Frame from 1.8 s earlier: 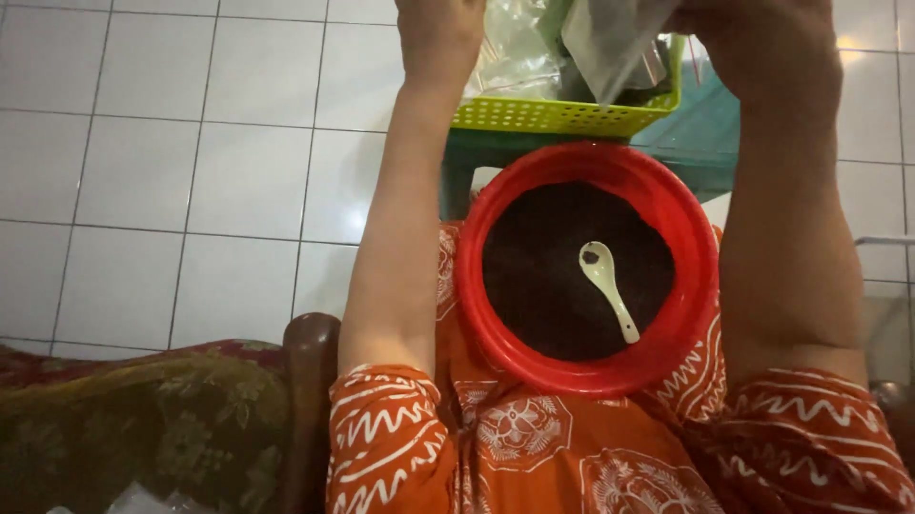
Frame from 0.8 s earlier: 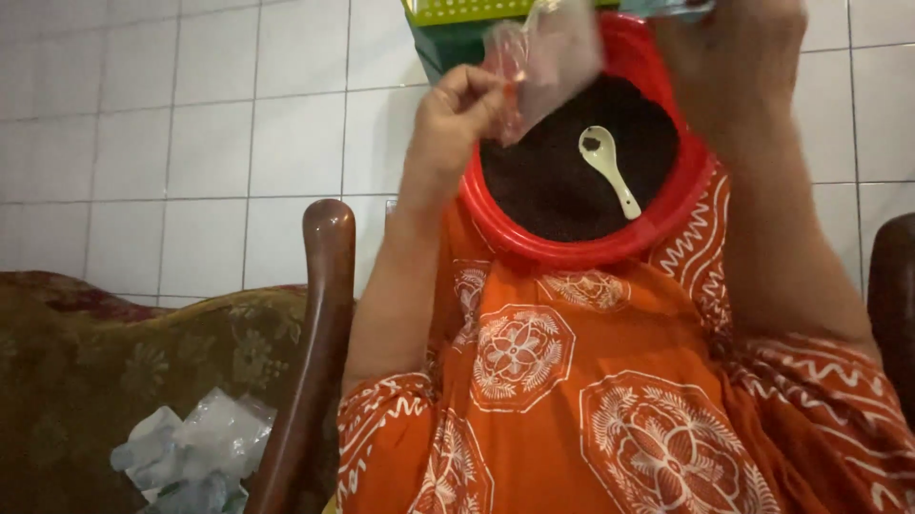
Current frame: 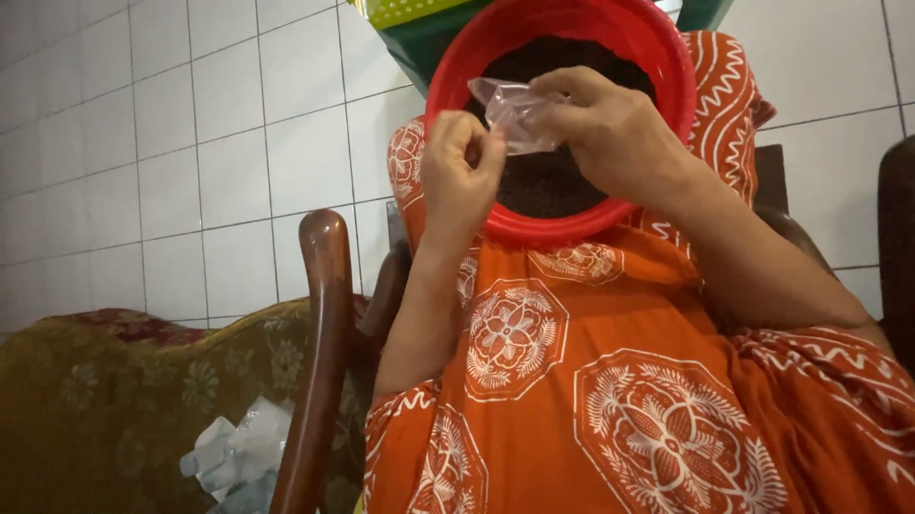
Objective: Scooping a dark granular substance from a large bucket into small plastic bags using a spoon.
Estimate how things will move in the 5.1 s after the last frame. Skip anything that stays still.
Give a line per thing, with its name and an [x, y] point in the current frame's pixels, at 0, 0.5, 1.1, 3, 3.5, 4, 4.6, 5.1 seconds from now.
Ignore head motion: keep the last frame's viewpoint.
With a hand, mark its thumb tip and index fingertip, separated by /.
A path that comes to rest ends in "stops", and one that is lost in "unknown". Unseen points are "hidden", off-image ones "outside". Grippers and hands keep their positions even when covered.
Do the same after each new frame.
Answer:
small clear plastic bag: [519, 114] [530, 136] [522, 135] [434, 152] [441, 148] [469, 129] [448, 141] [485, 110]
cream plastic spoon: [595, 136] [595, 136] [595, 136] hidden [613, 87] [619, 74] [548, 175] [584, 107]
left hand: [503, 135]/[481, 154] [548, 169]/[513, 108] [528, 158]/[504, 114] [443, 146]/[406, 119] [446, 130]/[438, 129] [478, 116]/[458, 104] [462, 142]/[442, 121] [499, 113]/[462, 80]
right hand: [564, 122]/[538, 118] [559, 143]/[530, 111] [546, 165]/[544, 155] unknown

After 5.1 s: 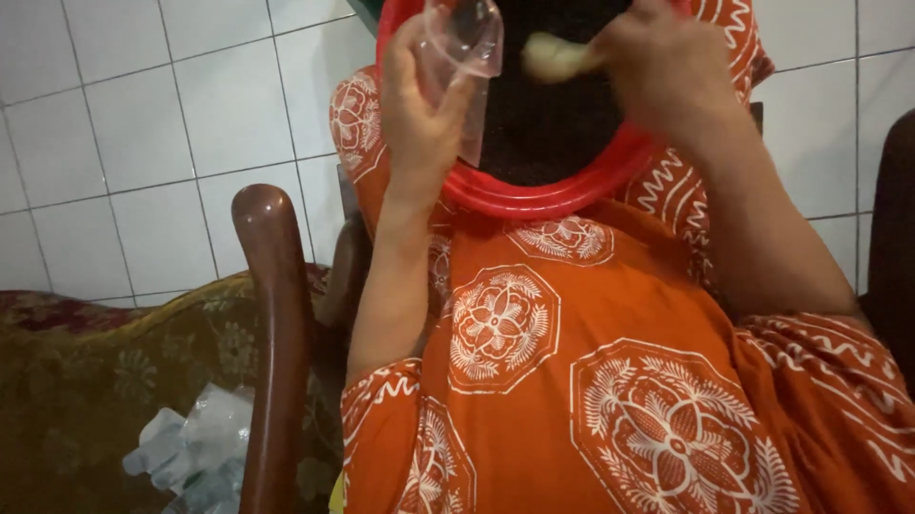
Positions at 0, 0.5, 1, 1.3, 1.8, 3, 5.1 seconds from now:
small clear plastic bag: [462, 63] [488, 63] [501, 56] [506, 62] [509, 68] [508, 67] [503, 71]
cream plastic spoon: [569, 59] [580, 61] [601, 21] [596, 33] [536, 59] [592, 26] [600, 27]
left hand: [479, 67]/[432, 21] [508, 77]/[461, 27] [503, 78]/[473, 35] [511, 89]/[479, 35] [522, 89]/[487, 40] [509, 95]/[482, 51] [523, 95]/[484, 48]
right hand: [608, 65]/[593, 54] [609, 94]/[610, 63] [626, 36]/[628, 34] [626, 39]/[617, 38] [565, 72]/[564, 62] [639, 35]/[621, 34] [648, 27]/[659, 43]

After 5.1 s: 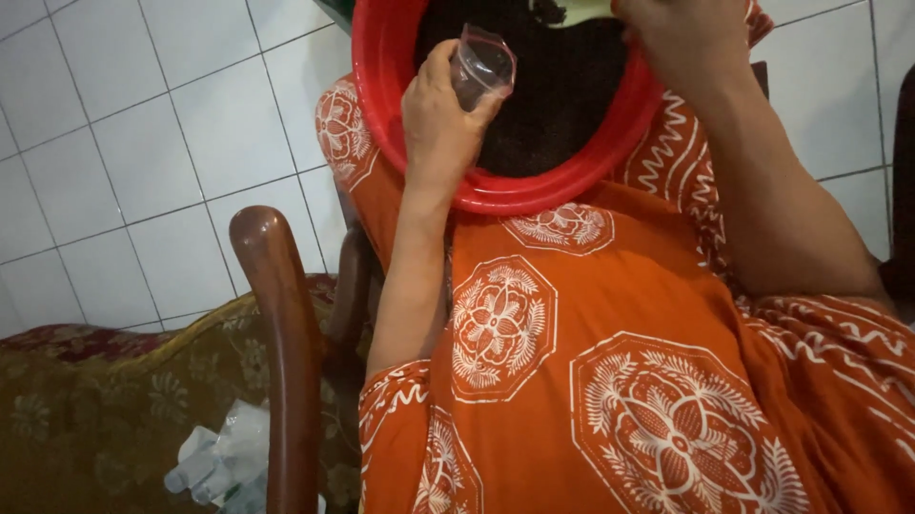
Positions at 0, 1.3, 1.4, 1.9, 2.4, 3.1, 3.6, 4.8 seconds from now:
cream plastic spoon: [579, 10] [525, 39] [512, 39] outside [537, 17] [578, 9] [516, 44] [538, 15]
right hand: [630, 5]/[643, 21] [576, 42]/[559, 38] [548, 52]/[551, 36] outside [594, 27]/[572, 24] [612, 21]/[600, 20] [565, 53]/[545, 44] [586, 28]/[579, 25]

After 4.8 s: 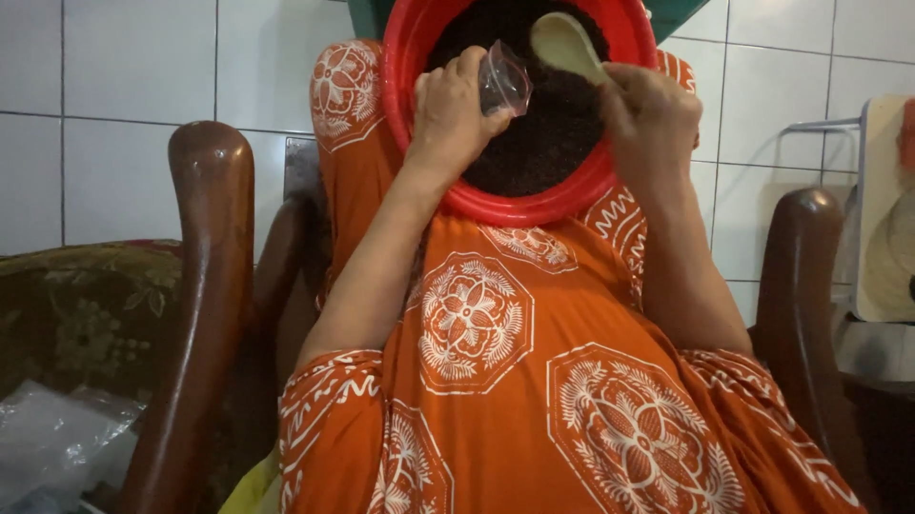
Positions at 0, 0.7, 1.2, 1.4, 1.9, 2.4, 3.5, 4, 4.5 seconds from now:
cream plastic spoon: [575, 53] [599, 63] [606, 52] [597, 66] [577, 61] [604, 57] hidden [577, 73] [593, 83]
right hand: [610, 78]/[602, 75] [638, 84]/[621, 84] [631, 72]/[620, 73] [622, 84]/[620, 101] [618, 90]/[596, 83] [627, 77]/[630, 100] unknown

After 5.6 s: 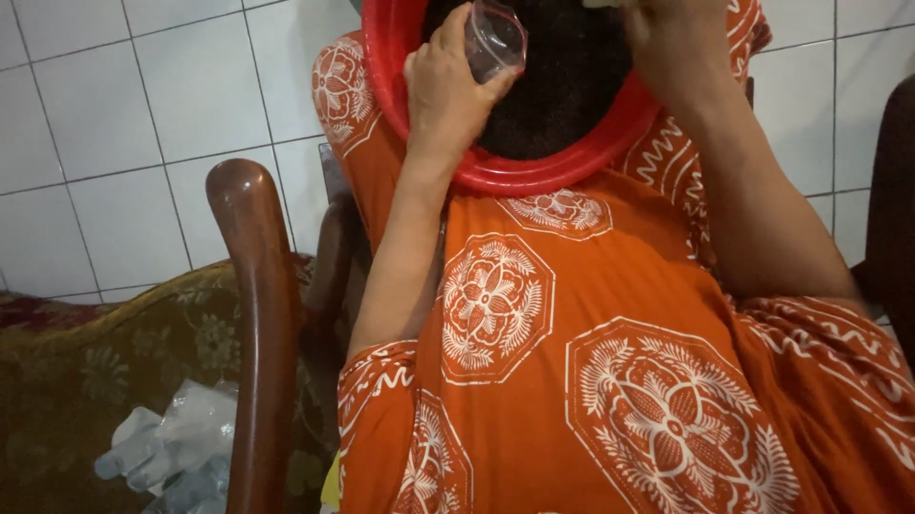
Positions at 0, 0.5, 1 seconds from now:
cream plastic spoon: hidden [559, 9] outside

